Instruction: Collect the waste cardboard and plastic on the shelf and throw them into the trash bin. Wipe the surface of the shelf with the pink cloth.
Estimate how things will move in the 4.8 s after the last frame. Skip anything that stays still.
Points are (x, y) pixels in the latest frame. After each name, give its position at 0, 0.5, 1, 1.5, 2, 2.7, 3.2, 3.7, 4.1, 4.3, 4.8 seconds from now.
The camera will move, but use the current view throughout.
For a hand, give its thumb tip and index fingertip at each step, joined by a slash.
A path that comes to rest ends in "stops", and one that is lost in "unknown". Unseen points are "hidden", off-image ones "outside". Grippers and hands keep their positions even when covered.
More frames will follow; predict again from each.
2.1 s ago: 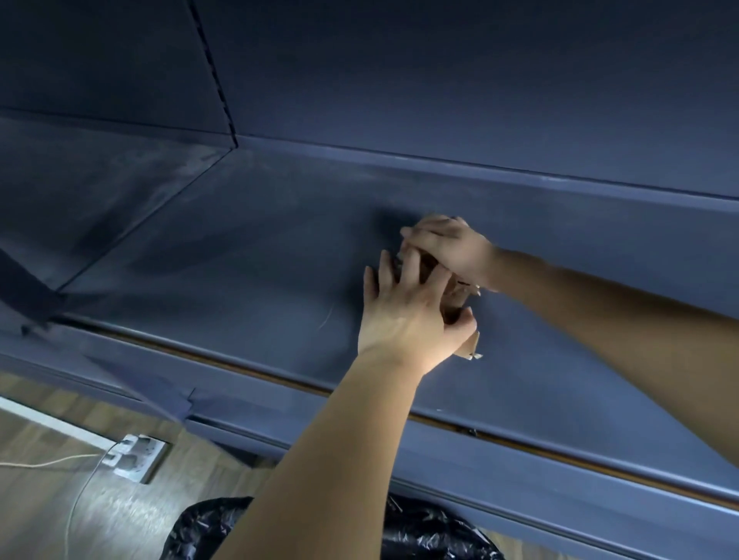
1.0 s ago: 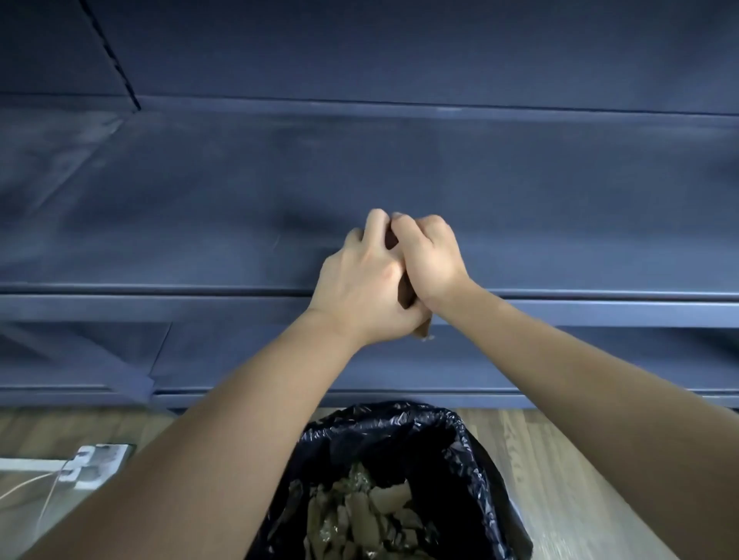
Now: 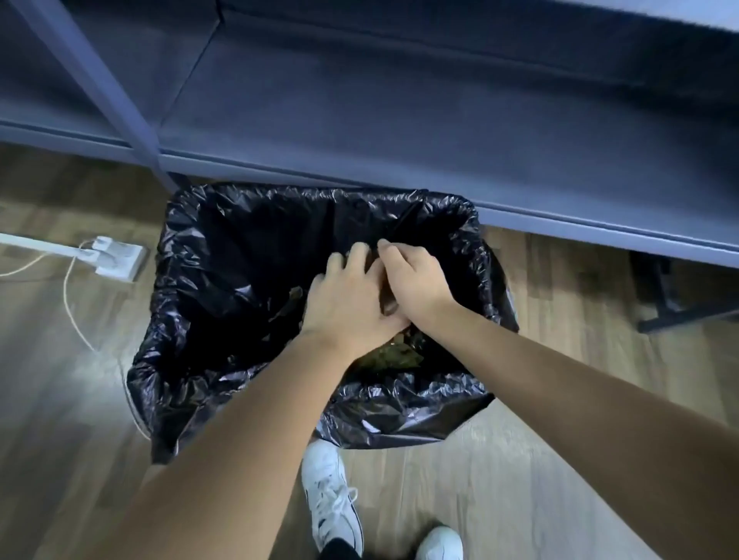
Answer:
bunch of brown cardboard scraps: (387, 300) (398, 308) (414, 318) (414, 318) hidden hidden hidden hidden hidden hidden hidden
left hand: (409, 302)/(385, 243) (406, 296)/(383, 248) (474, 172)/(448, 128) unknown
right hand: (382, 238)/(373, 273) (375, 251)/(365, 267) (439, 93)/(450, 144) unknown

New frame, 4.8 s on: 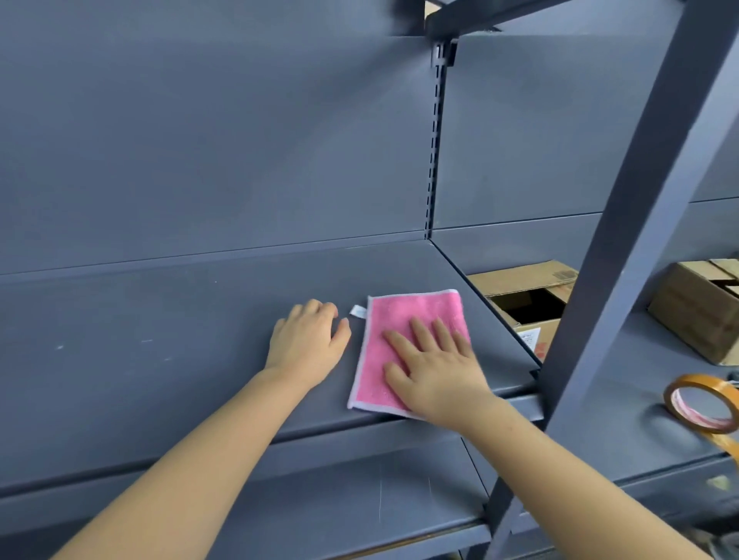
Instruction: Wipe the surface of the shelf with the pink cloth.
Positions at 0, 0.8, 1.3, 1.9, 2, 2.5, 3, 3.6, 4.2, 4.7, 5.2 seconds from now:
pink cloth with white trim: (415, 352) (392, 289) (401, 311) (309, 280) (292, 293) (267, 290) (158, 358) (138, 358) (220, 323) (76, 321) outside
left hand: (342, 315)/(334, 313) (313, 299)/(295, 277) (304, 304)/(301, 278) (275, 299)/(291, 273) (262, 284)/(269, 270) (135, 318)/(132, 303) (107, 322)/(114, 305) (30, 343)/(32, 323) (25, 341)/(23, 320) (18, 331)/(23, 307) (1, 346)/(35, 336)
right hand: (384, 355)/(382, 324) (369, 293)/(373, 270) (373, 302)/(379, 283) (285, 291)/(292, 263) (271, 308)/(277, 274) (236, 297)/(252, 272) (120, 370)/(138, 325) (96, 373)/(117, 329) (184, 333)/(198, 296) (36, 347)/(59, 304) outside

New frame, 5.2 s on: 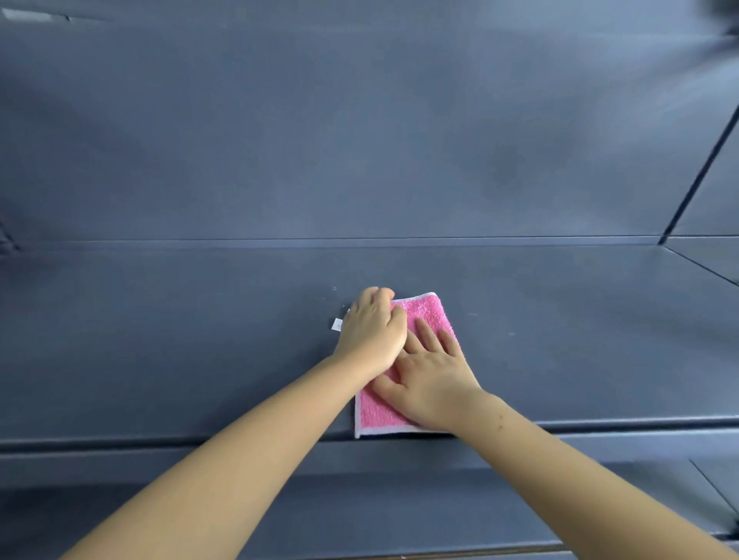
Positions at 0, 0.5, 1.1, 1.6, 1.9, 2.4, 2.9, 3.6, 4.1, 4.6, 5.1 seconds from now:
pink cloth with white trim: (410, 364) (382, 367) (345, 288) (290, 316) (306, 361) (245, 283) (235, 336) (206, 280) (57, 293) outside outside
left hand: (390, 304)/(390, 298) (403, 346)/(388, 326) (371, 279)/(354, 257) (318, 304)/(304, 276) (331, 348)/(318, 306) (270, 276)/(259, 256) (257, 327)/(260, 289) (227, 274)/(224, 252) (89, 283)/(78, 265) (6, 320)/outside (14, 319)/(1, 294)
right hand: (368, 367)/(370, 318) (442, 315)/(419, 302) (408, 291)/(410, 280) (373, 291)/(378, 281) (333, 285)/(341, 277) (332, 283)/(341, 275) (328, 284)/(338, 273) (329, 285)/(339, 274) (326, 289)/(341, 280) (312, 285)/(357, 283) (222, 291)/(243, 276)

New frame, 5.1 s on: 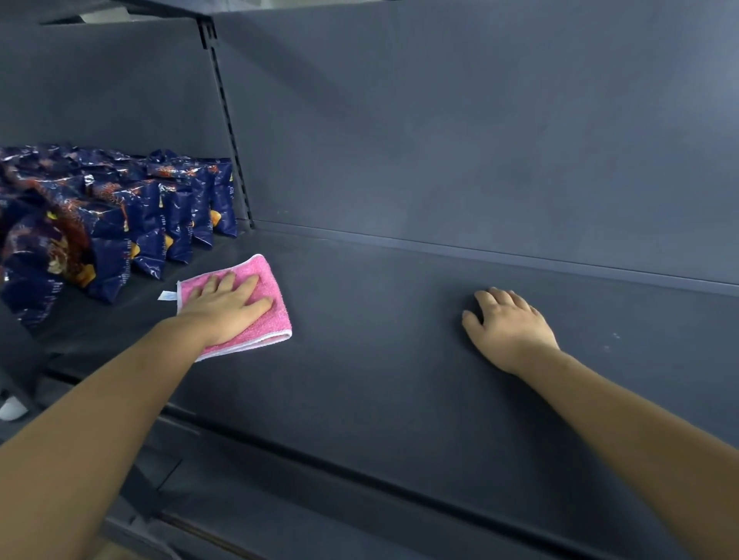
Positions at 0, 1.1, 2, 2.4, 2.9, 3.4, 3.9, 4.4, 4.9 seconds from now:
pink cloth with white trim: (233, 306) (317, 374) (491, 404) outside outside outside outside outside outside
left hand: (268, 298)/(255, 270) (362, 366)/(351, 314) (531, 386)/(524, 337) outside outside outside outside outside outside
right hand: (465, 309)/(476, 293) (464, 310)/(475, 298) (535, 338)/(523, 342) outside outside outside outside outside outside

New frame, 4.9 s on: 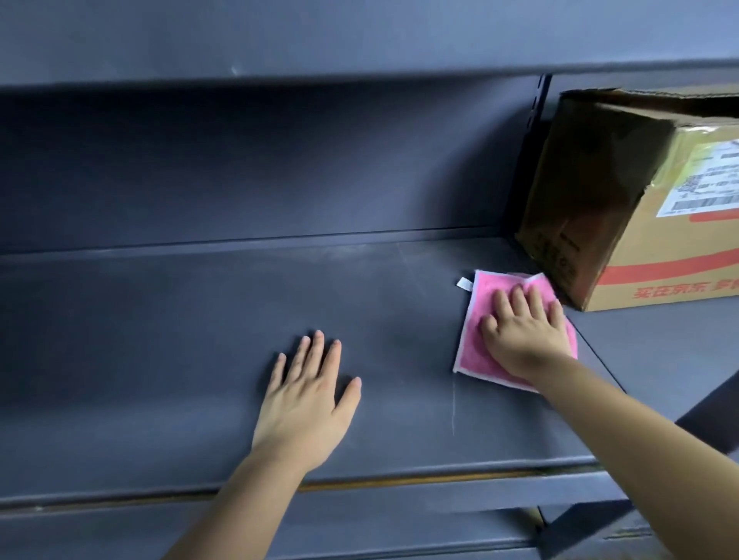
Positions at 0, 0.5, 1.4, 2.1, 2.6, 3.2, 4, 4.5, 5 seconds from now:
pink cloth with white trim: (516, 330) (495, 329) (459, 295) (395, 275) (398, 293) (221, 397) (223, 291) (116, 395) (121, 382)
left hand: (356, 363)/(334, 322) (349, 385)/(336, 321) (355, 359)/(334, 324) (331, 323)/(312, 292) (266, 323)/(253, 288) (163, 314)/(163, 290) (88, 320)/(96, 293) (79, 319)/(90, 296) (142, 367)/(157, 321)
right hand: (487, 311)/(498, 285) (459, 310)/(467, 282) (429, 286)/(432, 261) (366, 271)/(365, 253) (366, 289)/(365, 265) (167, 392)/(170, 347) (183, 284)/(203, 265) (49, 382)/(94, 337) (149, 329)/(157, 288)

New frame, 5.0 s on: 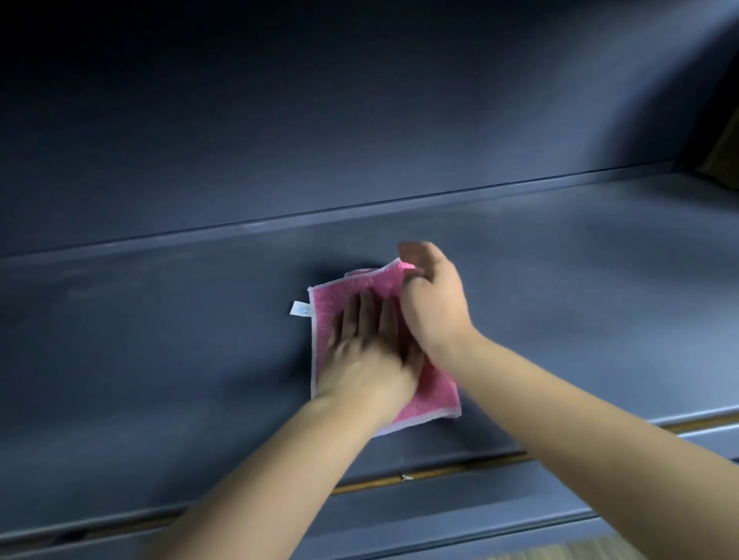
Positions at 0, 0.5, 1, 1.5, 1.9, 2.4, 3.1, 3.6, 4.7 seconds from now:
pink cloth with white trim: (381, 346) (356, 356) (312, 312) (228, 296) (229, 315) (179, 295) (201, 386) (43, 394) (49, 317)
left hand: (415, 325)/(389, 281) (403, 341)/(384, 293) (354, 299)/(338, 259) (266, 284)/(251, 257) (268, 305)/(258, 265) (212, 280)/(207, 253) (245, 372)/(251, 314) (99, 364)/(95, 322) (84, 302)/(86, 270)
right hand: (414, 283)/(396, 241) (408, 277)/(414, 250) (400, 278)/(406, 258) (397, 282)/(406, 262) (296, 291)/(300, 267) (262, 290)/(269, 264) (267, 287)/(286, 261) (264, 291)/(278, 270) (194, 310)/(217, 281)

